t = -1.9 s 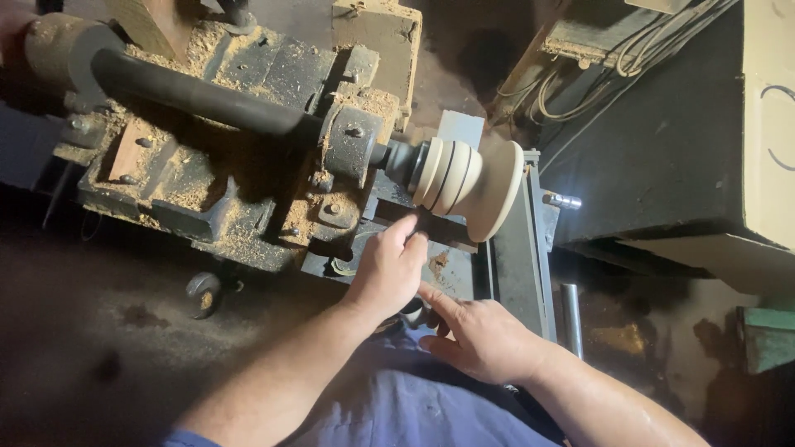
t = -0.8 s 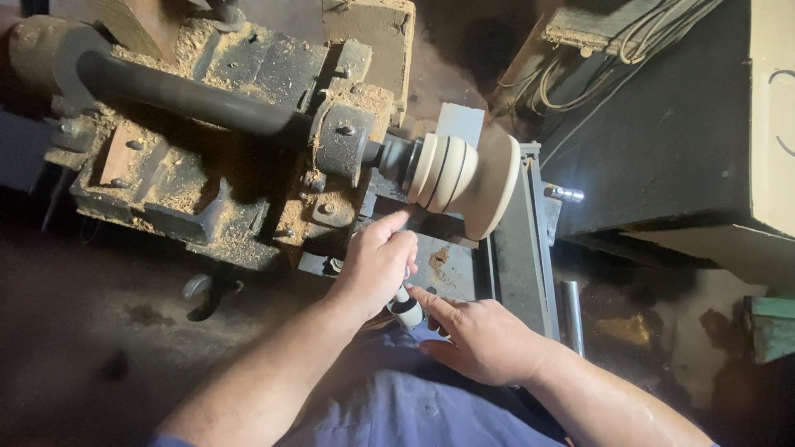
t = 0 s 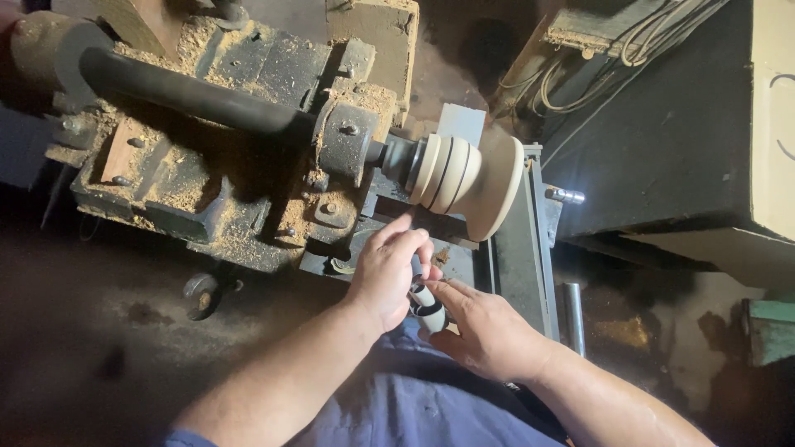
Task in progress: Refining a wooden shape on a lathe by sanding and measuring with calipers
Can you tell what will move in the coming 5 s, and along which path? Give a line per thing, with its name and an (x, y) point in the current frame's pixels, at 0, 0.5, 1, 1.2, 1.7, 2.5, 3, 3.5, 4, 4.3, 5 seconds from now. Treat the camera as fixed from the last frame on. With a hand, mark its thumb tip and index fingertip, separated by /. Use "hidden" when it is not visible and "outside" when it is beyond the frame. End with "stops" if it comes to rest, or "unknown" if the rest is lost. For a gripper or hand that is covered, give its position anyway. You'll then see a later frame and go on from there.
curled gray sandpaper strip: (421, 286) (433, 290) (445, 288) (447, 290) (444, 293) (445, 289) (469, 296) (461, 301) (464, 299) (463, 299) (451, 286)
left hand: (423, 241)/(431, 259) (438, 237)/(436, 257) (459, 251)/(453, 274) (460, 257)/(451, 278) (456, 259)/(452, 278) (451, 244)/(450, 266) (474, 271)/(465, 290) (472, 258)/(467, 282) (477, 257)/(468, 278) (473, 259)/(472, 274) (460, 238)/(453, 267)
right hand: (434, 340)/(426, 279) (436, 336)/(436, 300) (453, 339)/(454, 320) (450, 342)/(451, 320) (450, 350)/(457, 332) (430, 351)/(444, 334) (440, 358)/(437, 338) (442, 353)/(453, 347) (444, 352)/(457, 346) (441, 352)/(460, 350) (434, 363)/(426, 330)

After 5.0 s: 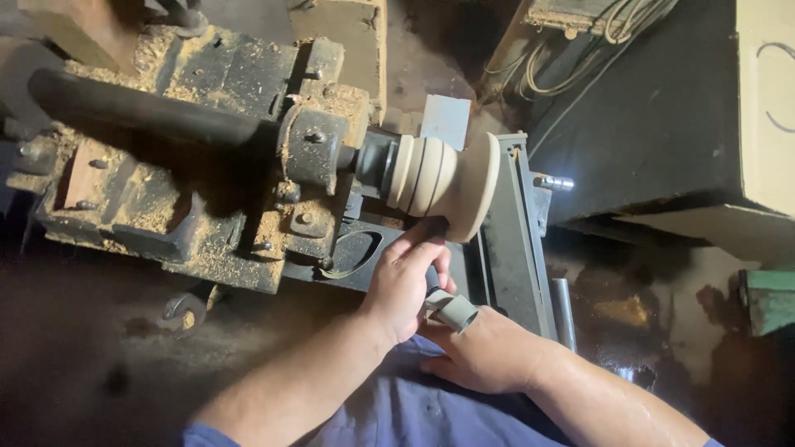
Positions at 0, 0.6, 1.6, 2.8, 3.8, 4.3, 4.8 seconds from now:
curled gray sandpaper strip: (436, 292) (408, 286) (393, 239) (383, 216) (370, 200) stops
left hand: (442, 241)/(437, 272) (403, 247)/(403, 261) (376, 263)/(382, 238) (396, 245)/(393, 212) (388, 232)/(379, 192) (384, 235)/(385, 195) (380, 240)/(384, 198)
right hand: (425, 369)/(416, 335) (424, 367)/(406, 324) (415, 346)/(393, 315) (414, 196)/(381, 201) (388, 184)/(375, 190) (388, 184)/(377, 191) (396, 195)/(381, 194)

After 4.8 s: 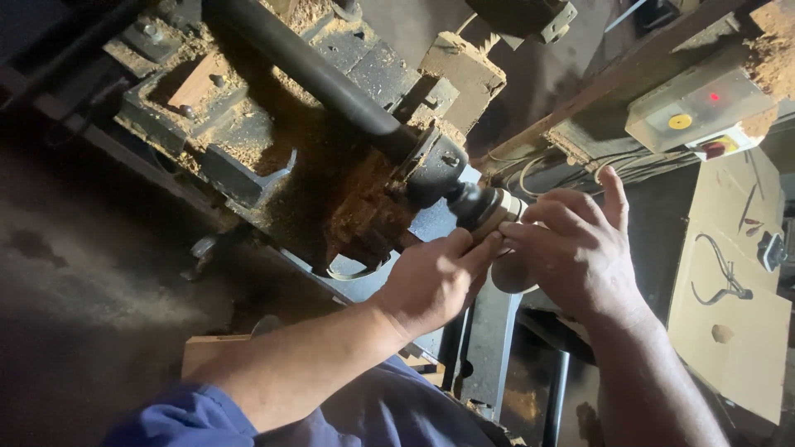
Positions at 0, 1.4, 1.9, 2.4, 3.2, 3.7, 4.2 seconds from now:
curled gray sandpaper strip: (492, 232) (500, 299) (519, 271) (521, 233) (503, 315) (498, 277) (491, 250)
left hand: (485, 266)/(506, 235) (499, 319)/(508, 276) (513, 274)/(484, 299) (519, 236)/(497, 257) (483, 316)/(469, 322) (512, 301)/(521, 259) (493, 270)/(503, 247)
right hand: (510, 236)/(509, 231) (519, 300)/(523, 293) (455, 348)/(481, 351) (459, 358)/(462, 341) (534, 327)/(542, 304) (531, 256)/(542, 255) (507, 226)/(536, 196)

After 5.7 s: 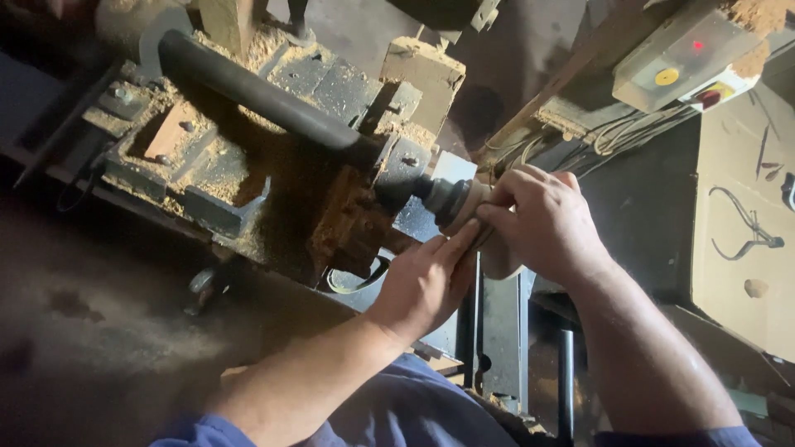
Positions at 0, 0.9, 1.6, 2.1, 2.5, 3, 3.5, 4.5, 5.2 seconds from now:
curled gray sandpaper strip: (478, 232) (493, 232) (505, 228) (516, 235) (516, 246) (454, 356) (458, 335) (480, 273) (477, 311)
left hand: (471, 256)/(480, 223) (477, 274)/(489, 231) (488, 269)/(501, 231) (490, 278)/(508, 245) (500, 276)/(517, 239) (462, 351)/(488, 316) (465, 314)/(466, 339) (487, 285)/(479, 296) (484, 285)/(481, 295)
right hand: (484, 208)/(493, 204) (501, 221)/(510, 216) (508, 221)/(519, 212) (513, 224)/(522, 222) (518, 240)/(527, 232) (503, 340)/(483, 306) (473, 315)/(471, 340) (460, 338)/(470, 357) (466, 335)/(485, 357)

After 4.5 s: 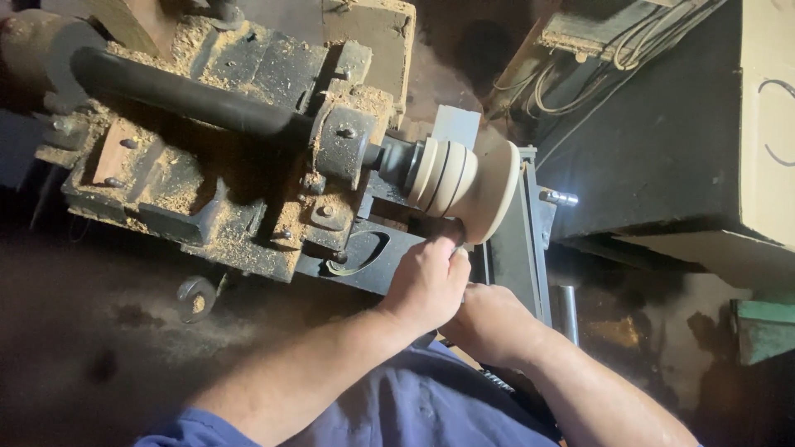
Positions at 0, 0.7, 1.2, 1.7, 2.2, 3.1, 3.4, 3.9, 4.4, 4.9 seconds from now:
curled gray sandpaper strip: (455, 238) (455, 281) (459, 275) (457, 289) (453, 287) (451, 294) (450, 292) (455, 296) (446, 306) (466, 289)
left hand: (458, 252)/(458, 263) (455, 253)/(458, 262) (462, 260)/(458, 252) (460, 256)/(459, 258) (466, 265)/(465, 274) (474, 257)/(492, 245) (468, 255)/(472, 272) (470, 259)/(471, 277) (451, 298)/(456, 282) (476, 310)/(462, 265)
right hand: (444, 310)/(457, 328) (448, 307)/(471, 327) (439, 310)/(471, 328) (443, 306)/(466, 327) (444, 308)/(461, 328) (457, 310)/(476, 329) (453, 311)/(473, 330) (458, 312)/(468, 322) (475, 293)/(457, 295) (486, 287)/(483, 260)

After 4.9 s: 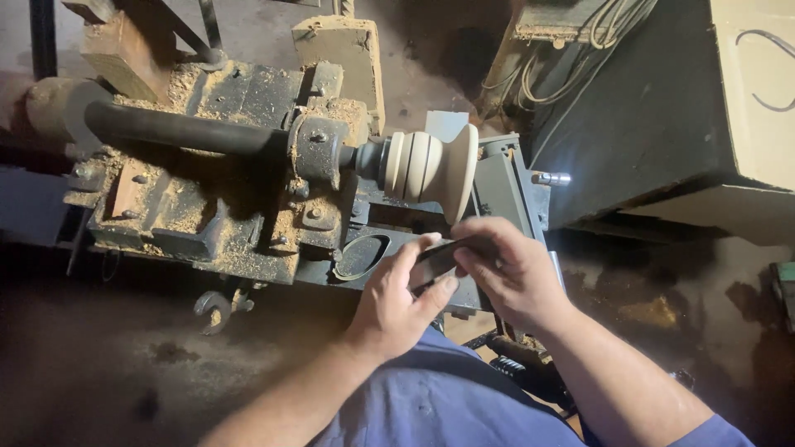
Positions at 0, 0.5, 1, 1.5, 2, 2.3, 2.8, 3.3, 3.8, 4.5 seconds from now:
curled gray sandpaper strip: (442, 260) (449, 218) (453, 207) (456, 205) (456, 204) (457, 192) (445, 195) (439, 188) (446, 198) (454, 200)
left hand: (453, 277)/(438, 239) (448, 231)/(441, 231) (440, 214)/(438, 217) (443, 214)/(439, 215) (448, 215)/(441, 217) (449, 220)/(451, 190) (440, 226)/(445, 198) (432, 223)/(440, 186) (436, 234)/(443, 200) (427, 238)/(450, 215)
right hand: (461, 255)/(453, 230) (469, 208)/(490, 202) (465, 197)/(481, 197) (471, 198)/(484, 195) (477, 194)/(490, 191) (469, 178)/(486, 181) (444, 174)/(456, 169) (439, 175)/(446, 166) (446, 179)/(453, 175) (469, 186)/(486, 183)

